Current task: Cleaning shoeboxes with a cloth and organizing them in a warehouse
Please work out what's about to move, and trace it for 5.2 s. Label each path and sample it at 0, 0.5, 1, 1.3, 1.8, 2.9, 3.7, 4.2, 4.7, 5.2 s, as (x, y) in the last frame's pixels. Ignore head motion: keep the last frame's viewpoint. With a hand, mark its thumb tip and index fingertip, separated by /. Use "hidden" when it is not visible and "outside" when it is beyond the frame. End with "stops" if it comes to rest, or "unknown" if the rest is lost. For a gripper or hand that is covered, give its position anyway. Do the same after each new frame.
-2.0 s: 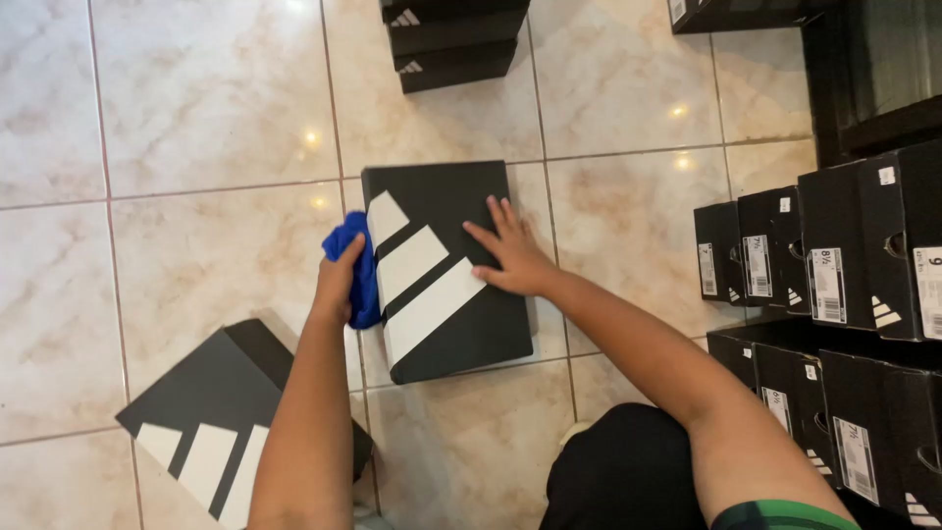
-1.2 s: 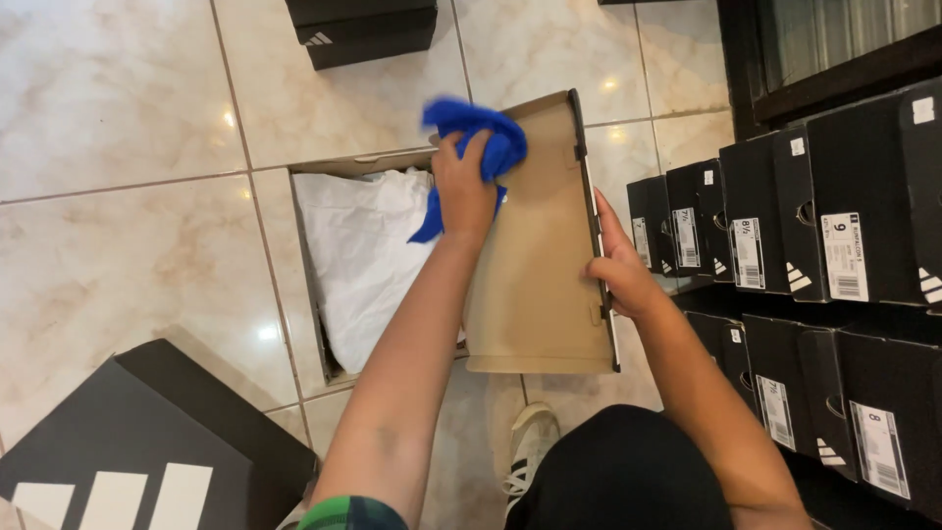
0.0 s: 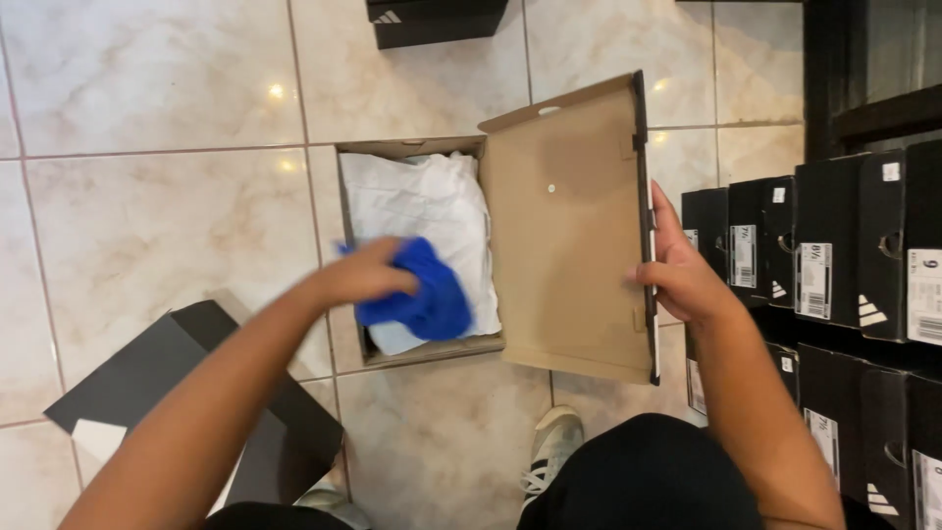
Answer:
blue cleaning cloth: (419, 291) (235, 343) (336, 318) (339, 322) (333, 446) hidden hidden outside outside outside
black Adidas shoebox: (478, 243) (429, 246) (432, 243) (430, 240) (505, 323) hidden hidden outside outside outside
left hand: (433, 292)/(433, 252) (283, 302)/(291, 286) (385, 272)/(361, 252) (386, 267)/(369, 251) (362, 309)/(314, 274) unknown
right hand: (630, 278)/(644, 184) (452, 296)/(431, 258) (468, 266)/(488, 236) (484, 272)/(491, 231) (634, 361)/(607, 256) unknown

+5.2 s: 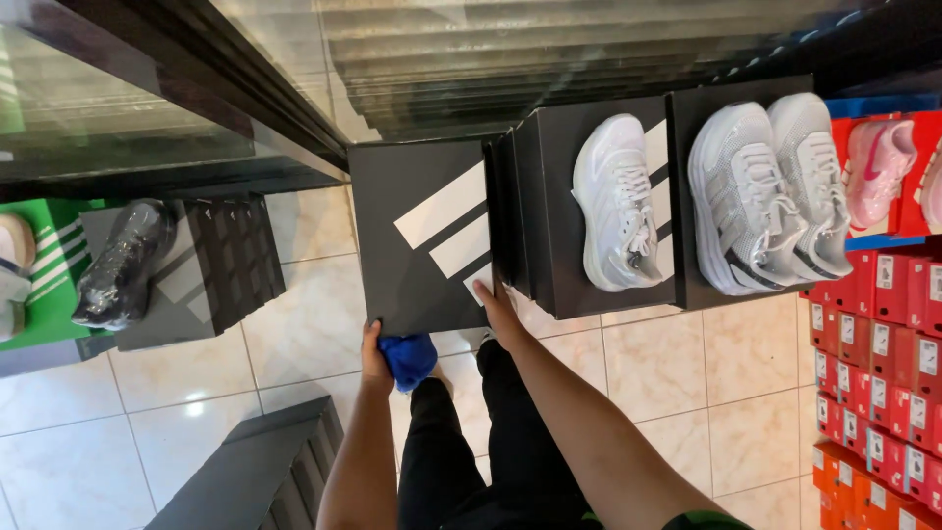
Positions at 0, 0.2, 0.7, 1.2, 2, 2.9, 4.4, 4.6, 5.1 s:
blue cleaning cloth: (408, 359) (407, 356) (400, 359) (400, 361) (380, 343) (378, 527) outside outside outside
left hand: (382, 316)/(379, 305) (381, 308)/(373, 297) (378, 311)/(372, 306) (383, 305)/(382, 301) (349, 307)/(356, 311) outside outside outside outside
right hand: (467, 277)/(487, 268) (472, 273)/(494, 256) (474, 272)/(492, 258) (501, 262)/(507, 260) (502, 292)/(506, 285) outside/(321, 493) outside outside outside

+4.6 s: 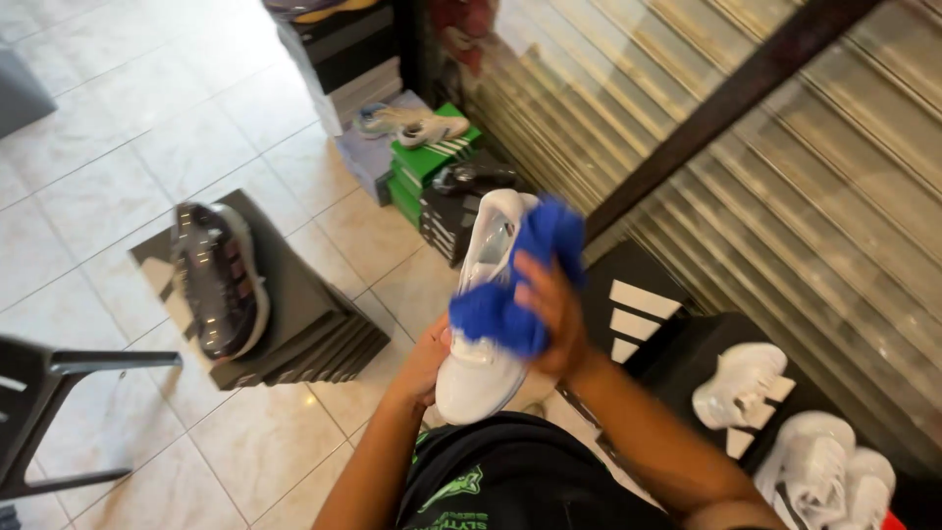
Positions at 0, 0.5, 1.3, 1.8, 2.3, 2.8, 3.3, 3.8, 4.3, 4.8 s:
blue cleaning cloth: (518, 283) (597, 276) (566, 330) (516, 355) (580, 239) (632, 228) (513, 365) (487, 393) (472, 336) (580, 352)
white sneaker: (486, 306) (557, 281) (509, 256) (525, 236) (533, 308) (534, 271) (497, 246) (454, 256) (476, 248) (523, 245)
left hand: (458, 328)/(476, 303) (518, 313)/(532, 274) (485, 291)/(481, 247) (506, 316)/(478, 258) (505, 339)/(506, 283) (489, 293)/(504, 252) (494, 287)/(479, 243) (459, 277)/(486, 255) (467, 254)/(528, 250) (519, 280)/(478, 246)
right hand: (503, 331)/(515, 290) (591, 298)/(609, 258) (549, 361)/(551, 329) (521, 394)/(543, 335) (606, 250)/(590, 169) (524, 310)/(500, 247) (534, 322)/(522, 299) (537, 418)/(480, 384) (512, 401)/(494, 358) (608, 349)/(592, 286)

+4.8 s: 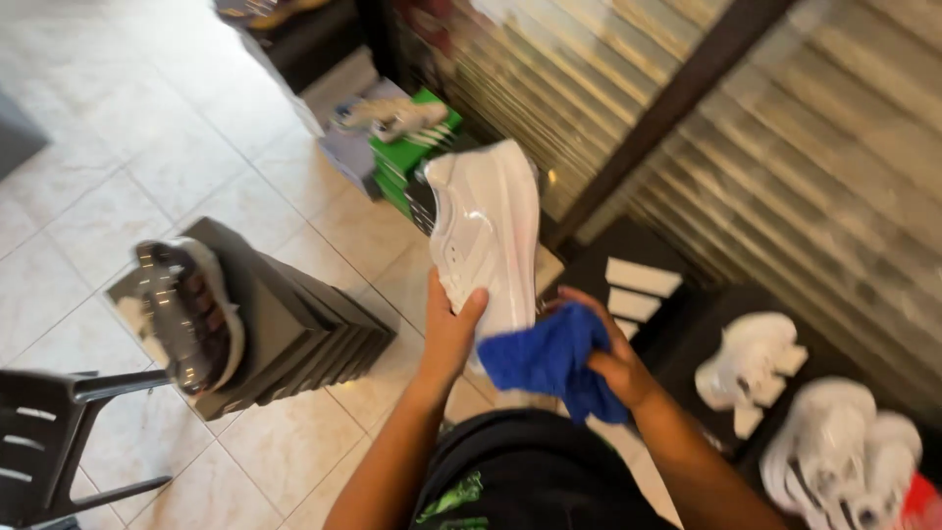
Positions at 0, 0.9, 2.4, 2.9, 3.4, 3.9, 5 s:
blue cleaning cloth: (552, 361) (621, 371) (594, 325) (611, 339) (644, 364) (567, 391) outside
white sneaker: (489, 250) (656, 279) (636, 278) stops
left hand: (485, 289)/(445, 254) (638, 273)/(655, 262) (605, 286)/(625, 273) (590, 291)/(589, 292) (619, 349)/(617, 347) (561, 393)/(545, 362) outside
right hand: (578, 358)/(563, 288) (610, 343)/(622, 312) (603, 298)/(626, 298) (618, 333)/(634, 329) (644, 362)/(650, 334) (575, 387)/(560, 348) outside

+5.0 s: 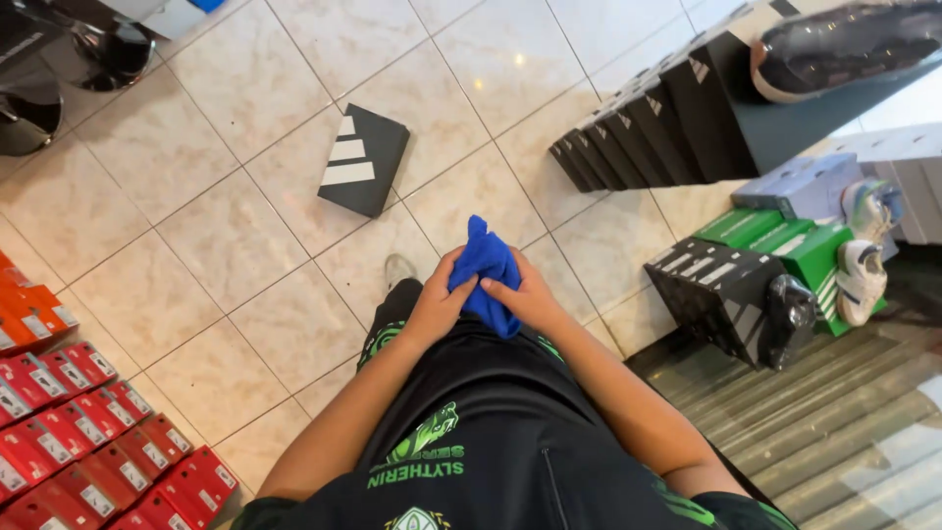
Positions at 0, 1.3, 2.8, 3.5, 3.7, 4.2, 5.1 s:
blue cleaning cloth: (486, 275) (404, 173) (407, 430) (555, 463) (607, 474) (600, 508) outside
black Adidas shoebox: (362, 160) (373, 168) (459, 314) (696, 425) (741, 434) (759, 489) (697, 474)
left hand: (474, 276)/(469, 246) (360, 152)/(346, 153) (435, 287)/(453, 248) (670, 404)/(668, 371) (704, 392)/(702, 365) (723, 418)/(716, 404) (760, 396)/(768, 385)
right hand: (481, 283)/(488, 246) (412, 175)/(416, 171) (417, 480)/(444, 453) (599, 476)/(588, 467) (662, 477)/(639, 483) (656, 524)/(635, 516) outside

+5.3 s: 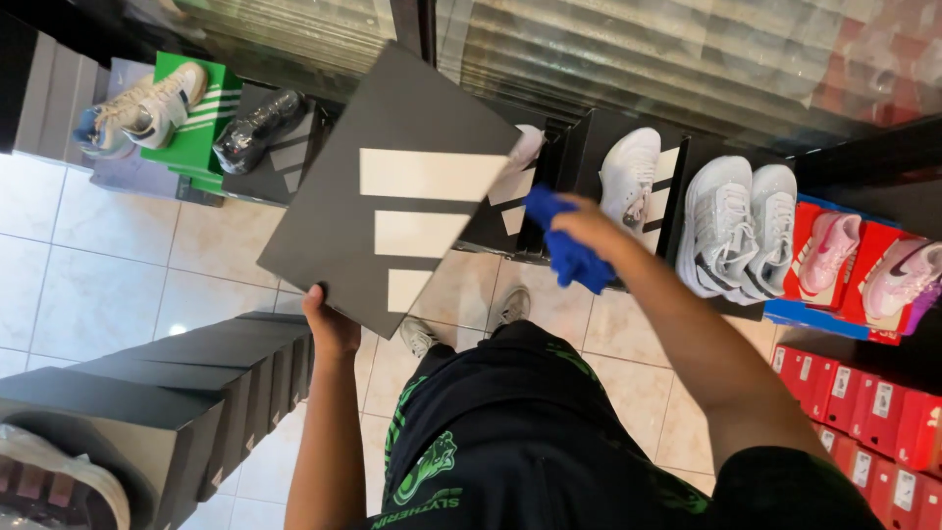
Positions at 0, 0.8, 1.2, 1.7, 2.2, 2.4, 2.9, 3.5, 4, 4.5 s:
blue cleaning cloth: (568, 243) (483, 209) (468, 203) (543, 233) (587, 276) (593, 274) (583, 274) (571, 265) (533, 204) (546, 253)
black Adidas shoebox: (390, 191) (342, 156) (370, 144) (381, 153) (448, 162) (470, 160) (485, 155) (493, 157) (490, 156) (494, 141)
white sneaker: (521, 147) (483, 169) (501, 164) (532, 178) (552, 225) (556, 222) (544, 223) (545, 213) (499, 165) (494, 154)
left hand: (316, 282)/(320, 255) (287, 236)/(266, 221) (297, 201)/(282, 177) (314, 213)/(300, 197) (414, 232)/(400, 231) (438, 224)/(414, 228) (464, 224)/(448, 224) (449, 216)/(429, 219) (449, 215)/(427, 220) (477, 194)/(464, 161)
right hand: (539, 232)/(543, 203) (466, 141)/(485, 180) (445, 157)/(478, 177) (522, 172)/(547, 168) (562, 221)/(574, 206) (566, 222)/(575, 205) (556, 224)/(566, 205) (544, 211)/(562, 193) (487, 159)/(513, 150) (523, 213)/(528, 220)

